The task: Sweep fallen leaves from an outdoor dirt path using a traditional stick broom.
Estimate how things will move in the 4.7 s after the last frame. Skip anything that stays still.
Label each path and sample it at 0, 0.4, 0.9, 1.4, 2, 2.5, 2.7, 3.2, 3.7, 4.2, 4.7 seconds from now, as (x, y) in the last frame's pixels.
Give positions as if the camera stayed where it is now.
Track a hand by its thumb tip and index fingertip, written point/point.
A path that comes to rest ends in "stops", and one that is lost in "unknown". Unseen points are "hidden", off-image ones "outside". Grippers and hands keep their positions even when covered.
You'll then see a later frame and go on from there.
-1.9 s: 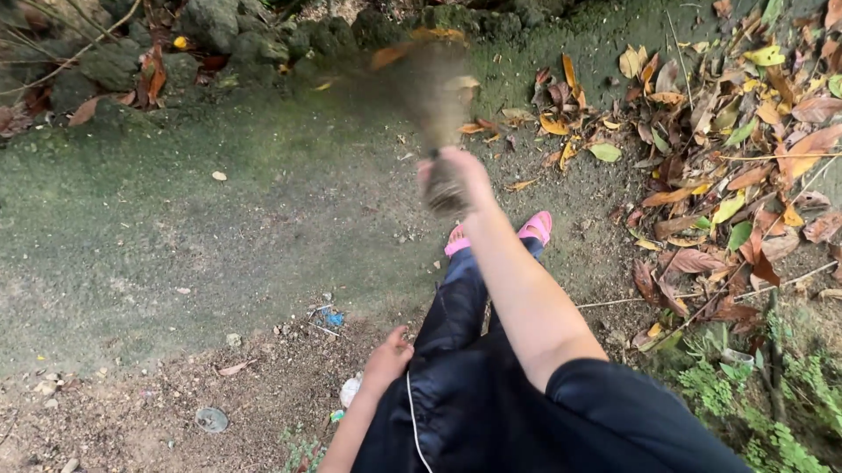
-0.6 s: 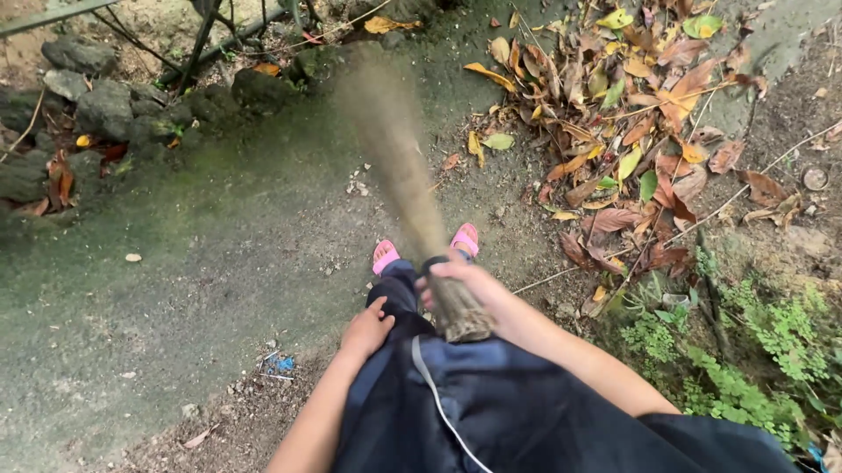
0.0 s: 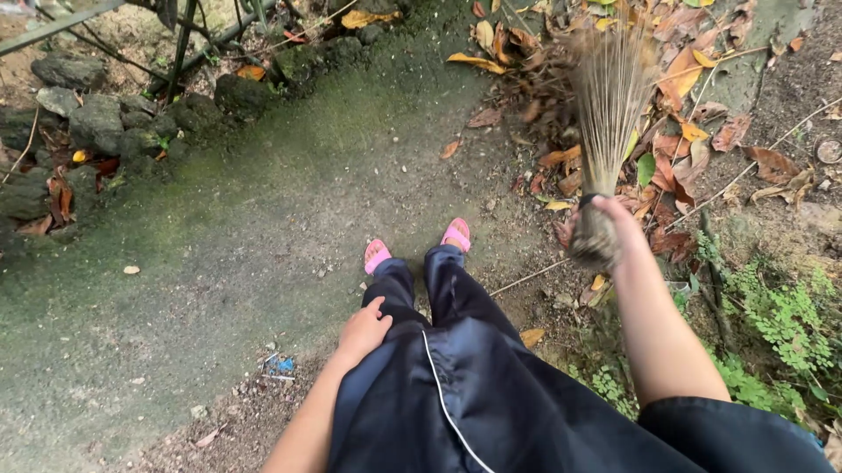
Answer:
stick broom: (605, 145) (428, 231) (686, 128) (471, 73) outside outside outside outside outside outside outside
pile of fallen leaves: (625, 125) (646, 129) (643, 101) (640, 78) (629, 25) (646, 73) stops
left hand: (388, 316)/(380, 294) (409, 298)/(401, 275) (407, 292)/(400, 270) (436, 187)/(450, 198) (331, 95)/(339, 105) (273, 64)/(262, 38) (205, 88)/(186, 61) (411, 63)/(424, 37) (425, 20)/(419, 18) outside outside
right hand: (590, 200)/(586, 200) (488, 266)/(472, 270) (648, 175)/(636, 179) (478, 140)/(473, 132) (552, 14)/(537, 31) (356, 68)/(353, 69) (375, 79)/(373, 83) (445, 91)/(439, 97) (490, 68)/(478, 70) outside/(503, 2) outside

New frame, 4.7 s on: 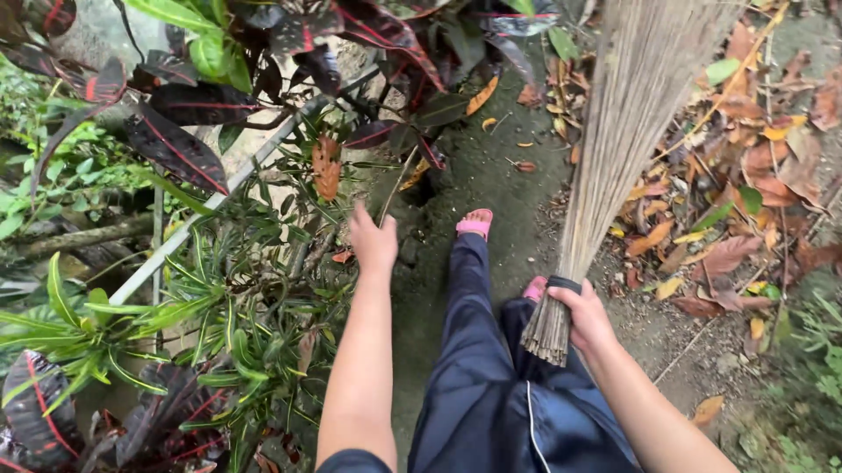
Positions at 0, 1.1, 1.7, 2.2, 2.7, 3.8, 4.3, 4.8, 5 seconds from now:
stick broom: (605, 184) (615, 201) (675, 208) (756, 255) outside (641, 472) (583, 425) (657, 452) (692, 300)
left hand: (392, 219)/(357, 201) (555, 224)/(540, 197) (469, 292)/(460, 271) (487, 306)/(481, 279) (592, 329)/(600, 307) (613, 258)/(618, 250) (588, 333)/(580, 317) (634, 436)/(609, 430) (673, 283)/(656, 294)
right hand: (554, 291)/(557, 278) (602, 299)/(597, 274) (655, 285)/(677, 244) (702, 339)/(700, 295) outside (588, 463)/(577, 454) (531, 447)/(507, 422) (652, 434)/(631, 403) (687, 285)/(668, 266)

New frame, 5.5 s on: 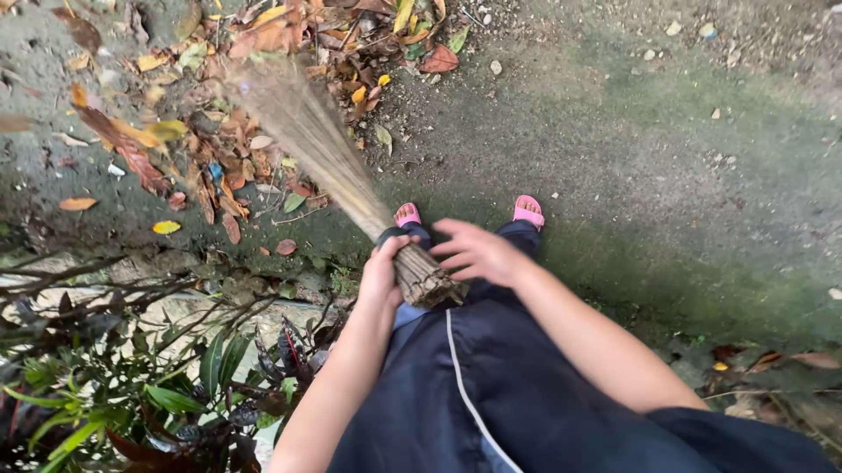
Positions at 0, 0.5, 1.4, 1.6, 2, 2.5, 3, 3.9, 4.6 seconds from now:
stick broom: (353, 191) (321, 167) (353, 257) (218, 241) (260, 144) (490, 89) outside outside outside
pile of fallen leaves: (237, 112) (214, 117) (214, 117) (164, 131) (190, 95) outside outside outside outside
left hand: (406, 239)/(414, 237) (320, 187)/(331, 187) (331, 283)/(351, 288) (225, 264)/(236, 262) (308, 199)/(316, 199) (474, 122)/(477, 136) (419, 51)/(413, 50) outside (397, 7)/(396, 23)
right hand: (458, 239)/(439, 227) (523, 219)/(511, 209) (479, 231)/(473, 220) (506, 232)/(500, 222) (494, 203)/(482, 195) (467, 110)/(459, 121) (385, 56)/(372, 60) outside (379, 19)/(380, 23)

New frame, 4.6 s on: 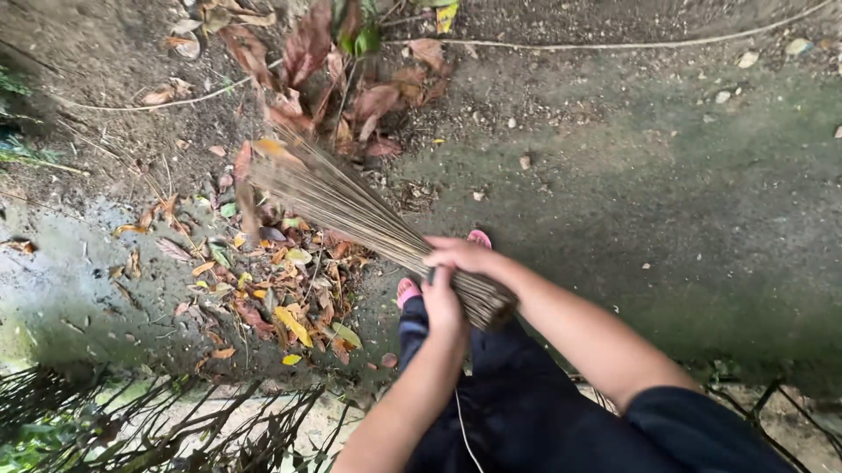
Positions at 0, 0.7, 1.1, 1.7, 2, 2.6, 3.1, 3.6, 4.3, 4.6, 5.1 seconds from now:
stick broom: (382, 234) (375, 177) (432, 220) (285, 288) (379, 301) (181, 363) (281, 389) (230, 385) (264, 433) (323, 390) (206, 376)
pile of fallen leaves: (296, 223) (270, 214) (251, 232) (209, 293) (187, 323) (167, 351) (157, 376) (153, 390) (187, 393) (171, 401) (116, 386)
left hand: (446, 262)/(447, 256) (405, 213)/(416, 214) (476, 286)/(461, 269) (353, 323)/(351, 315) (388, 368)/(401, 357) (248, 368)/(256, 362) (267, 428)/(286, 419) (293, 425)/(294, 409) (279, 456)/(289, 446) (331, 446)/(351, 440) (204, 400)/(221, 392)
right hand: (430, 258)/(428, 236) (389, 211)/(388, 198) (473, 273)/(469, 244) (341, 312)/(340, 289) (441, 313)/(432, 302) (456, 345)/(454, 326) (427, 350)/(422, 332) (458, 369)/(455, 350) (530, 385)/(524, 367) (498, 378)/(493, 360) (436, 350)/(435, 334)

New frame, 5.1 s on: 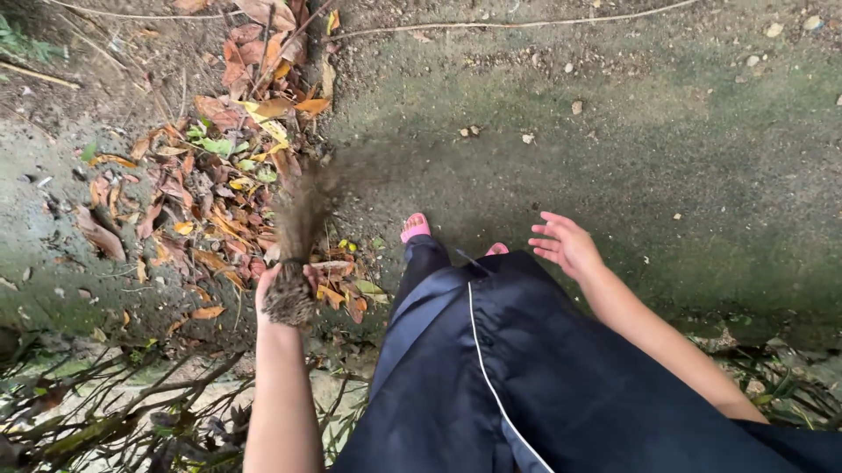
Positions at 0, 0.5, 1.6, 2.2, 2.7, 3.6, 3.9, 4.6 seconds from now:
stick broom: (297, 236) (414, 142) (512, 27) (440, 67) (610, 87) (618, 30) outside (326, 48)
pile of fallen leaves: (230, 197) (228, 188) (228, 188) (228, 188) (228, 188) (228, 188) (228, 188) (188, 109)
left hand: (293, 263)/(309, 260) (397, 204)/(408, 212) (512, 77)/(501, 81) (428, 145)/(428, 145) (415, 215)/(412, 214) (397, 187)/(380, 182) (348, 153)/(334, 150) (340, 147)/(331, 147)
right hand: (551, 225)/(543, 215) (490, 181)/(477, 187) (509, 44)/(494, 59) (467, 135)/(443, 148) (650, 108)/(627, 120) (602, 80)/(600, 82) (490, 42)/(491, 53) (379, 80)/(387, 65)

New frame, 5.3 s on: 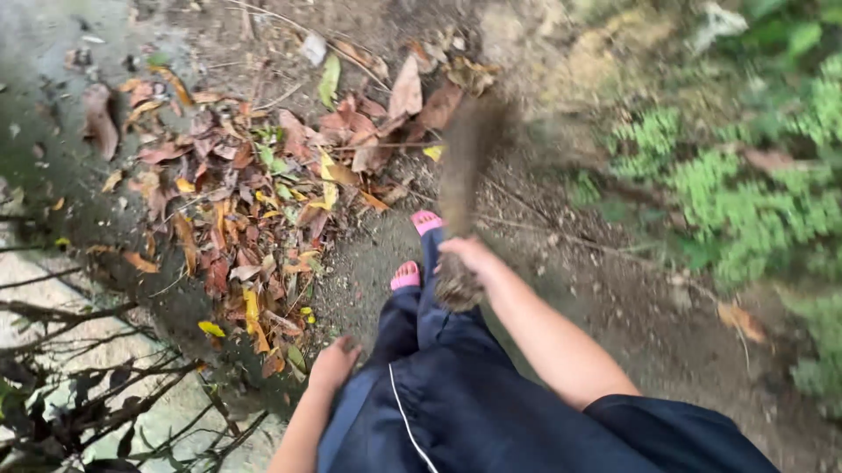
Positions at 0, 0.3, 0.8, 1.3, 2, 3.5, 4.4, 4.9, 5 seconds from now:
stick broom: (460, 204) (361, 181) (431, 150) (362, 113) (315, 217) (252, 244) (299, 218) (226, 184) (193, 191)
pile of fallen leaves: (250, 197) (225, 191) (221, 197) (221, 197) (221, 197) (138, 215) (134, 201) (141, 155) (144, 158)
left hand: (362, 346)/(352, 335) (368, 322)/(356, 315) (387, 310)/(376, 304) (395, 325)/(387, 322) (347, 243)/(358, 240) (257, 313)/(270, 301) (301, 279)/(315, 268) (216, 202)/(226, 204) (208, 202)/(221, 202)
right hand: (444, 243)/(444, 240) (438, 240)/(421, 213) (447, 177)/(447, 183) (363, 143)/(375, 148) (383, 228)/(375, 222) (451, 241)/(444, 234) (466, 258)/(457, 251) (490, 274)/(481, 266) (491, 277)/(482, 270)

